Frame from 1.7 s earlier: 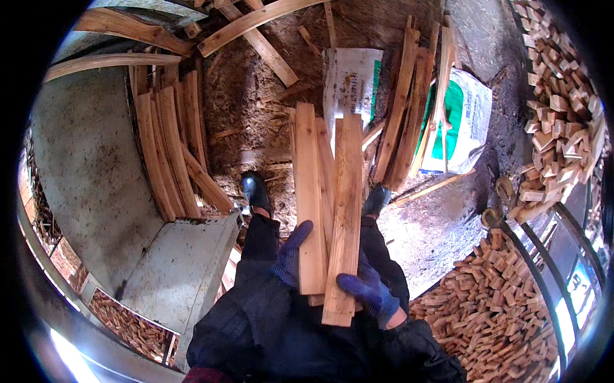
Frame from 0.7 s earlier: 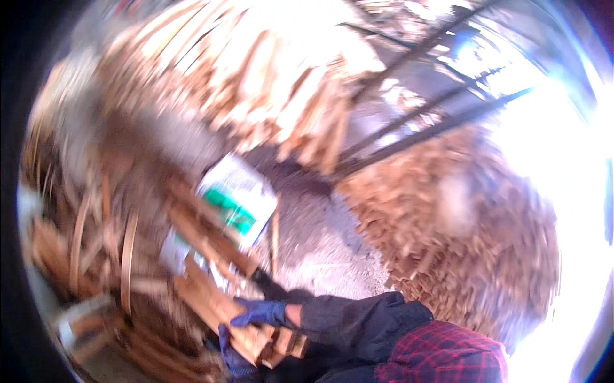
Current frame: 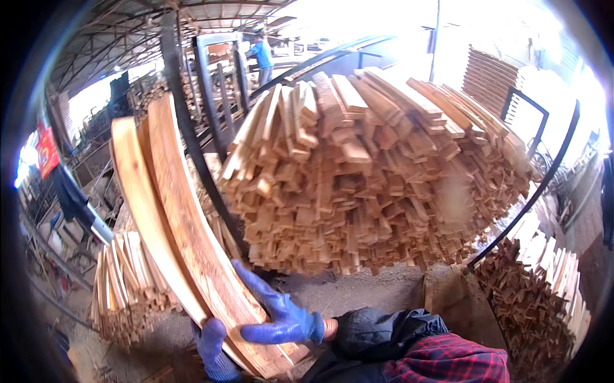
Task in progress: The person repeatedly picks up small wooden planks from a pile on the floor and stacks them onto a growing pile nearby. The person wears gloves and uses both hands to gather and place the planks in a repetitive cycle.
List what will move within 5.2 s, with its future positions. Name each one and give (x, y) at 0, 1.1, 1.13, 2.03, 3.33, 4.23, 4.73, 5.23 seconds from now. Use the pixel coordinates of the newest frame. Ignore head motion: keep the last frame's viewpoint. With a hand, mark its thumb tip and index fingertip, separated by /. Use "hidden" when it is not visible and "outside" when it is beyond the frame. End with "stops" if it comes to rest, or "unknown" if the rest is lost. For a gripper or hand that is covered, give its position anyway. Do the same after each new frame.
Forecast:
bundle of wooden planks: hidden hidden hidden (151, 377) outside hidden hidden hidden
left hand: (214, 316)/(219, 300) (261, 372)/(266, 373) outside outside outside outside outside outside
right hand: (246, 333)/(240, 265) (276, 142)/(281, 135) (279, 146)/(284, 138) (235, 335)/(231, 329) outside outside outside outside

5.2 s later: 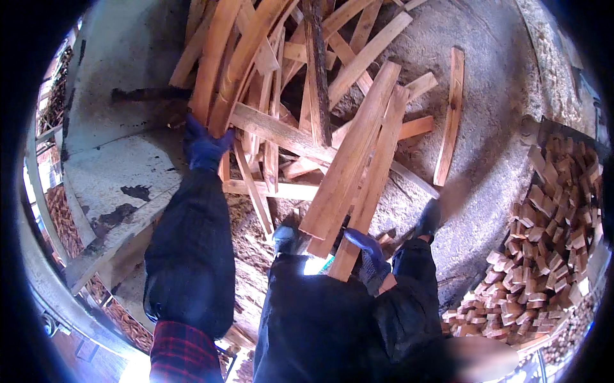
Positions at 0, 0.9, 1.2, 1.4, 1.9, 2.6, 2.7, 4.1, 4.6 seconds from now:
left hand: (232, 132)/(189, 114) (345, 207)/(333, 198) (351, 191)/(345, 178) (363, 196)/(356, 185) (387, 302)/(377, 276) outside/(487, 378) outside outside outside
right hand: (350, 232)/(344, 228) (357, 217)/(361, 213) (369, 200)/(368, 193) (372, 193)/(369, 188) (407, 294)/(388, 285) outside/(498, 360) outside/(518, 372) outside outside

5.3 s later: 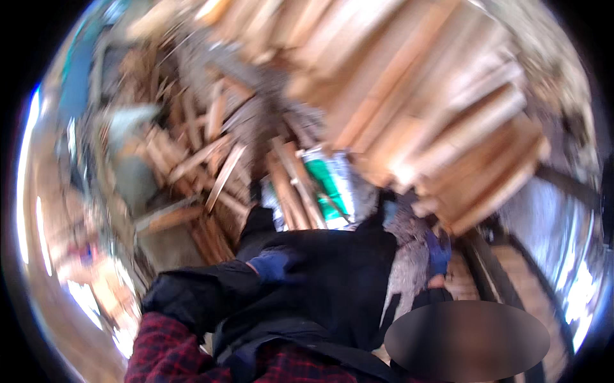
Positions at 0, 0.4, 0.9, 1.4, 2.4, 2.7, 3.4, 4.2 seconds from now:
wide pale wooden plank: (199, 159) (199, 159) (199, 159) (199, 159) (199, 159) (200, 157) (166, 113) (218, 121)
left hand: (301, 278)/(305, 257) (234, 288)/(240, 282) (195, 192)/(200, 188) (192, 130)/(195, 128) (223, 135)/(222, 126) (211, 159)/(202, 146) (176, 115)/(186, 104) (223, 115)/(228, 111)
right hand: (430, 237)/(437, 229) (335, 214)/(341, 205) (265, 181)/(269, 172) (258, 137)/(264, 129) (278, 138)/(285, 135) (273, 137)/(282, 132) (212, 146)/(215, 121) (244, 158)/(254, 139)

